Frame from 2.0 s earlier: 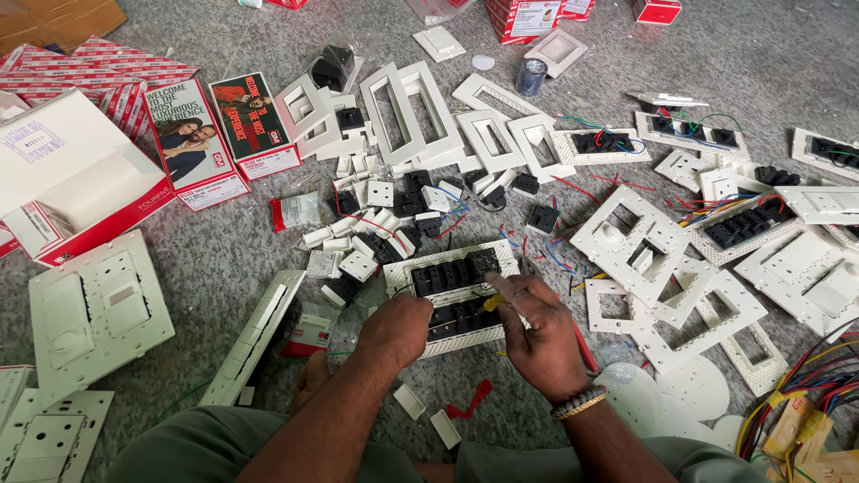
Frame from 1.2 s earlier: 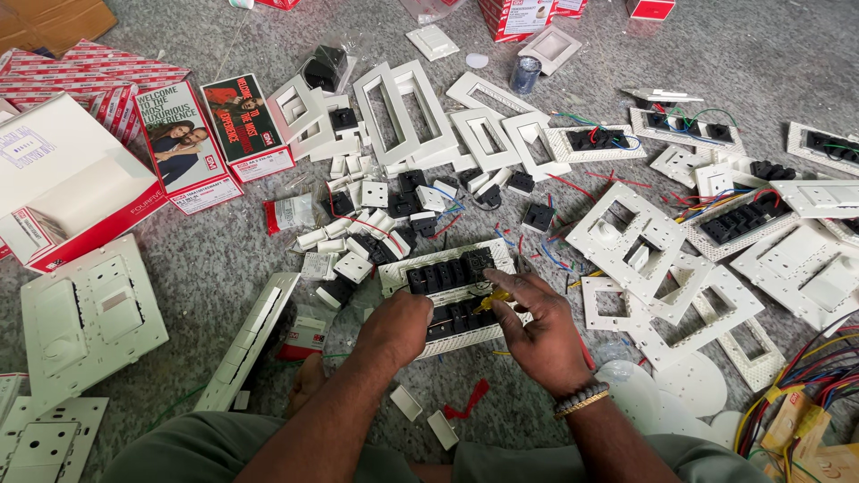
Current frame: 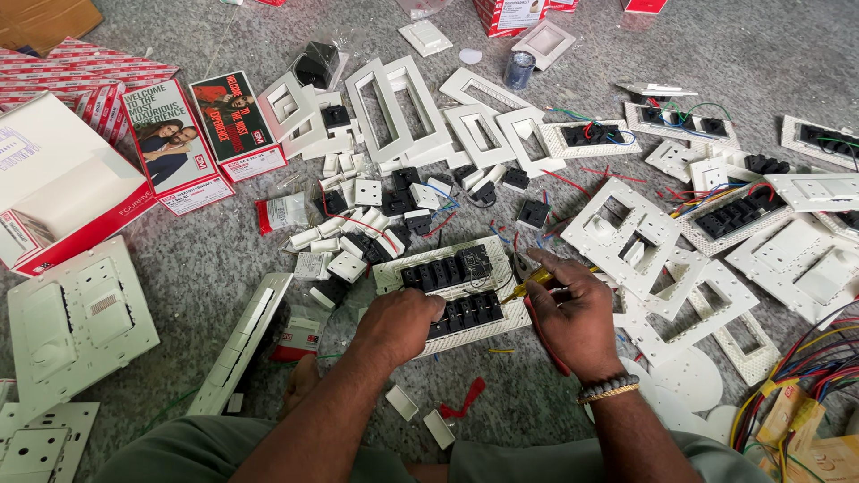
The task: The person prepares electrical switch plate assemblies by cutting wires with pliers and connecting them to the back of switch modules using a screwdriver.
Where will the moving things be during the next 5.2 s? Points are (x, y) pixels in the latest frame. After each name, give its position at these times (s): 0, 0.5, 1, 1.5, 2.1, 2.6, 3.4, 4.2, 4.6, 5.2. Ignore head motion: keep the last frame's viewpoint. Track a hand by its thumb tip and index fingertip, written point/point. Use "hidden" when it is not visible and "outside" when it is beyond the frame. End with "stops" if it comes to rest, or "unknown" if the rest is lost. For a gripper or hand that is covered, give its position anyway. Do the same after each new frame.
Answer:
yellow screwdriver: (532, 282) (539, 278) (523, 284) (519, 285) (519, 281) (564, 268) (511, 315) (509, 318) (511, 317) (517, 305)
right hand: (529, 287)/(529, 252) (535, 283)/(538, 250) (525, 288)/(518, 257) (516, 294)/(508, 265) (522, 286)/(514, 252) (557, 278)/(549, 244) (503, 332)/(495, 306) (500, 334)/(495, 306) (502, 334)/(496, 304) (519, 321)/(507, 279)

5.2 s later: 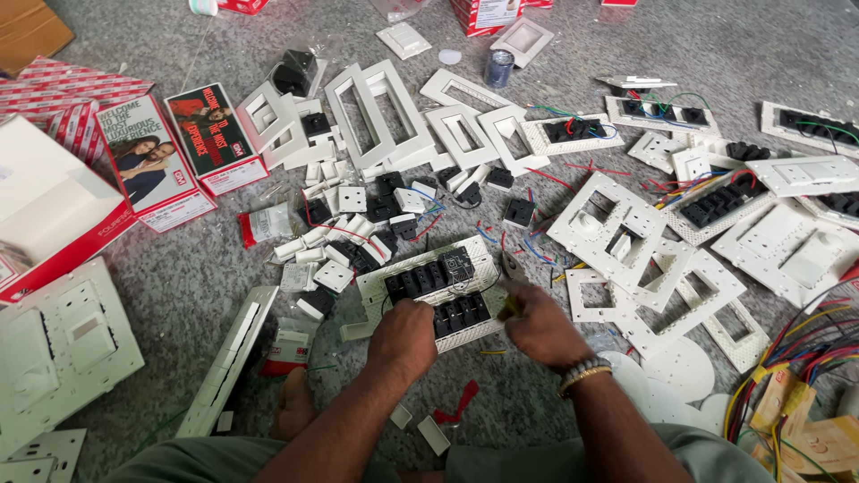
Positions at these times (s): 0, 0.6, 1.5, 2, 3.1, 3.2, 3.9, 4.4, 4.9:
yellow screwdriver: (510, 307) (501, 287) (488, 298) (505, 291) (490, 295) stops
right hand: (512, 324)/(499, 281) (498, 296)/(498, 272) (502, 310)/(483, 307) (497, 296)/(501, 255) (492, 303)/(469, 285) (487, 306)/(481, 275) (497, 300)/(483, 261) (492, 305)/(481, 269) (486, 301)/(480, 273)

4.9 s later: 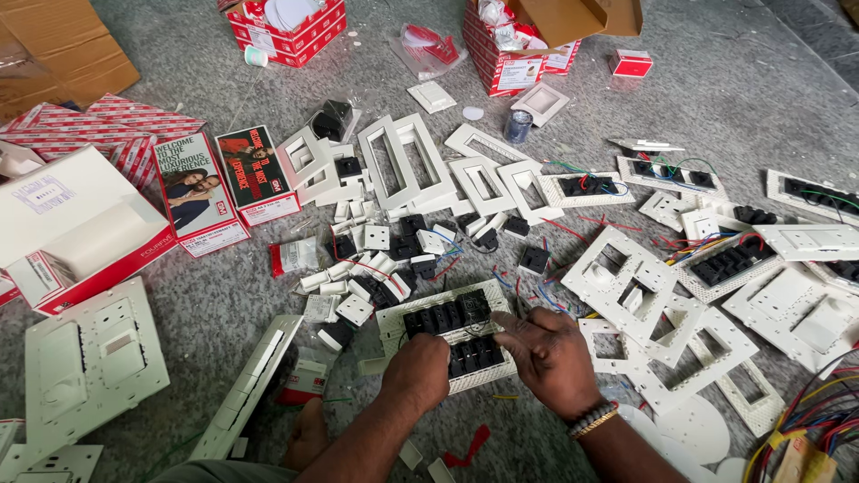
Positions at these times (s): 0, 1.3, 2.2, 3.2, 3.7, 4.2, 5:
yellow screwdriver: (505, 331) (505, 334) (495, 333) (503, 339) (503, 334) (493, 337) (488, 345)
left hand: (436, 378)/(438, 367) (436, 376)/(438, 365) (504, 344)/(488, 334) (514, 350)/(502, 334) (504, 355)/(497, 335) (495, 346)/(490, 335) (450, 377)/(454, 347)
right hand: (502, 341)/(497, 313) (504, 334)/(503, 320) (501, 343)/(491, 313) (496, 352)/(507, 336) (496, 348)/(514, 337) (491, 352)/(490, 327) (484, 356)/(482, 336)

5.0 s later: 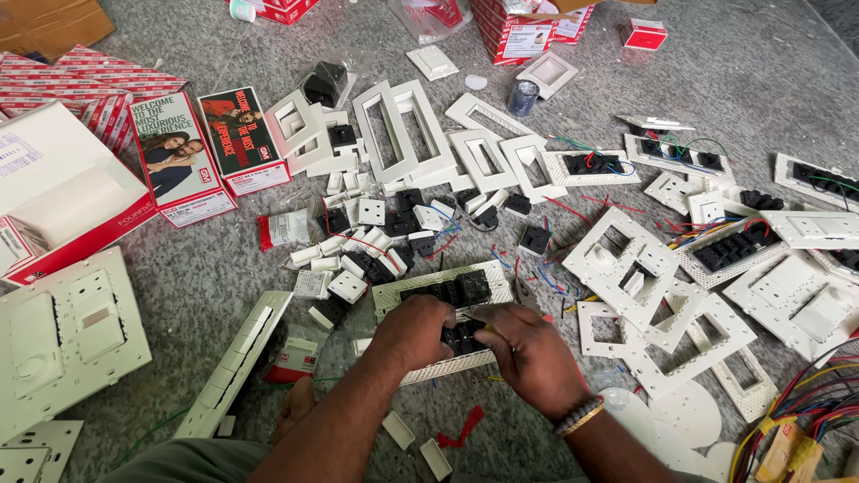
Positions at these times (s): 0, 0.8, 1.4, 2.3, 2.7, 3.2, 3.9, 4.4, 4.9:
left hand: (444, 356)/(449, 327) (475, 339)/(470, 328) (483, 342)/(470, 323) (488, 346)/(476, 328) (491, 345)/(477, 325) (490, 345)/(483, 325) (490, 341)/(478, 327) (429, 371)/(433, 333) (422, 372)/(425, 340)
right hand: (481, 337)/(480, 317) (483, 335)/(478, 297) (485, 345)/(460, 302) (472, 343)/(493, 326) (472, 344)/(496, 322) (481, 340)/(481, 327) (475, 340)/(495, 324) (475, 333)/(497, 330) (477, 333)/(479, 314)

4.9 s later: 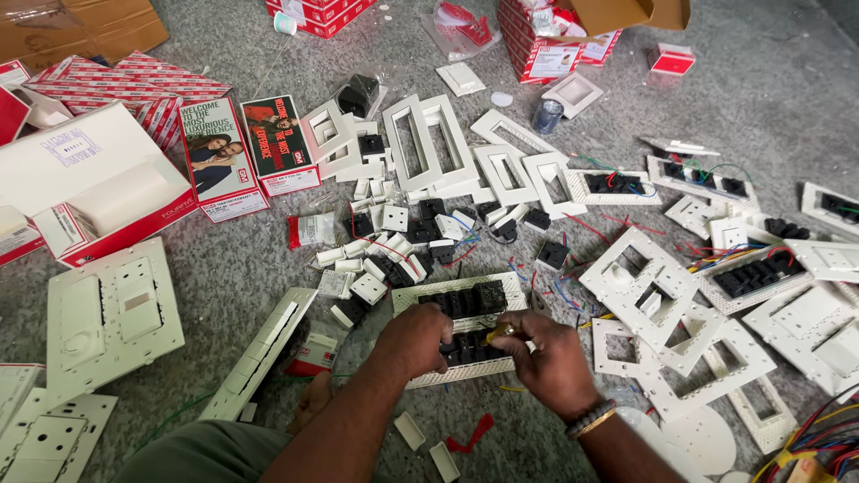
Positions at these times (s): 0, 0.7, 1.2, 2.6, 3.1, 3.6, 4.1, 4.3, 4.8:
yellow screwdriver: (502, 331) (482, 335) (485, 337) (481, 337) (491, 331) (486, 332) (485, 337) (487, 337) (480, 341)
left hand: (441, 377)/(445, 346) (441, 379)/(443, 348) (442, 379)/(446, 345) (488, 346)/(473, 332) (490, 352)/(482, 331) (483, 339)/(481, 328) (487, 347)/(492, 338) (471, 361)/(475, 344) (448, 364)/(448, 345)
right hand: (497, 339)/(500, 321) (486, 344)/(489, 322) (487, 345)/(491, 322) (479, 351)/(477, 327) (471, 338)/(494, 328) (483, 346)/(483, 326) (484, 347)/(480, 325) (480, 338)/(490, 326) (471, 347)/(468, 329)

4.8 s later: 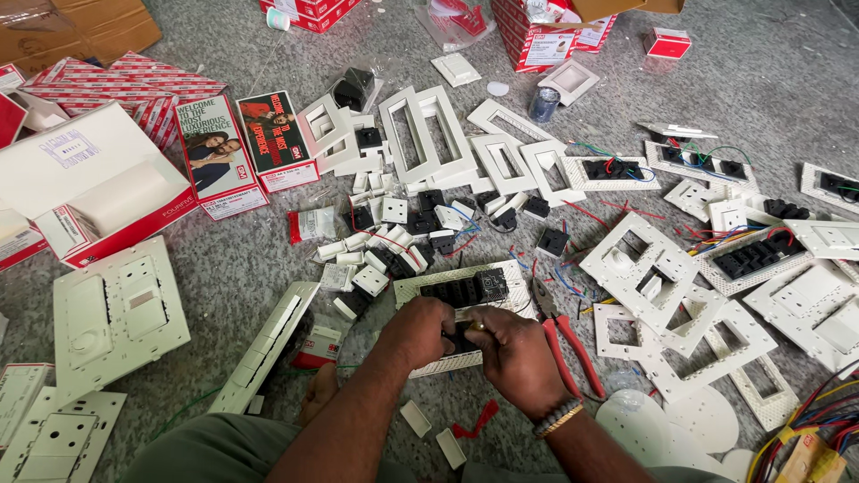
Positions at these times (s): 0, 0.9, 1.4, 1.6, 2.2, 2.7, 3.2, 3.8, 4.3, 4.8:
yellow screwdriver: (476, 325) (544, 386) stops
red-handled pliers: (558, 335) (558, 335) (560, 337) (560, 338) (560, 330) (506, 324) (512, 323) (515, 333) (577, 313) (580, 382)
thin black wire: hidden (470, 285) (495, 291) (418, 315) (458, 278) (467, 279) (477, 297) (480, 295) (489, 293) (513, 309)
left hand: (448, 352)/(447, 332) (458, 300)/(448, 289) (473, 267)/(474, 267) (372, 219)/(369, 222) (454, 290)/(451, 297) (457, 278)/(463, 285) (488, 309)/(477, 301) (499, 309)/(472, 311) (483, 294)/(481, 300) (503, 314)/(505, 330)
right hand: (469, 333)/(465, 315) (530, 322)/(521, 314) (510, 309)/(508, 316) (544, 331)/(560, 346) (564, 354)/(562, 367) (518, 405)/(488, 353) (517, 391)/(504, 377) (512, 401)/(496, 371) (570, 353)/(573, 342) (525, 307)/(518, 305)

